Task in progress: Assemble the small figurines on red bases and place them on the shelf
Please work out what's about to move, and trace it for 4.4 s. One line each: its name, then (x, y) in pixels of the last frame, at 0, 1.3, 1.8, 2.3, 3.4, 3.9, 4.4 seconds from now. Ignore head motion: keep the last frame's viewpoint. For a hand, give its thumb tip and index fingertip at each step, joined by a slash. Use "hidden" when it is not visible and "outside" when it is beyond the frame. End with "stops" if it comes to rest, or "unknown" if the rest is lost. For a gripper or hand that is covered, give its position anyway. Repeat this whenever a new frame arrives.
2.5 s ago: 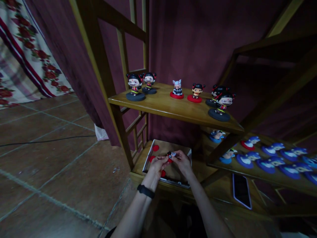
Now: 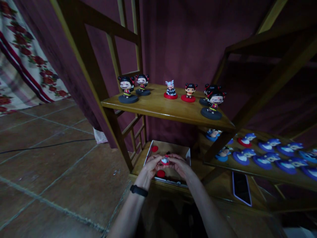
small white-haired figurine: (164, 161) (164, 154) (165, 154) (166, 154) (171, 206) (175, 208) (171, 207)
round red base: (166, 163) (164, 159) (165, 160) (167, 160) (172, 215) (171, 215) (168, 214)
left hand: (164, 156)/(163, 158) (163, 156)/(163, 154) (166, 158)/(165, 153) (167, 160)/(165, 154) (180, 225)/(173, 208) (180, 221)/(172, 205) (174, 219)/(172, 208)
right hand: (169, 159)/(168, 157) (168, 158)/(167, 155) (167, 158)/(167, 155) (170, 160)/(169, 156) (180, 222)/(175, 208) (180, 228)/(178, 210) (175, 223)/(175, 208)

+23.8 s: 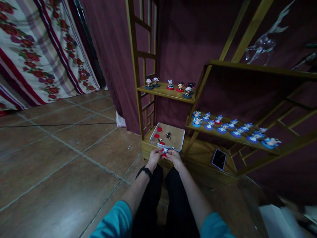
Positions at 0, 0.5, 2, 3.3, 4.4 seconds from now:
small white-haired figurine: (165, 151) (165, 151) (167, 151) (168, 156) (167, 158)
left hand: (164, 152)/(164, 151) (164, 152)/(165, 151) (165, 154)/(167, 149) (163, 160)/(169, 153) (163, 160)/(168, 155)

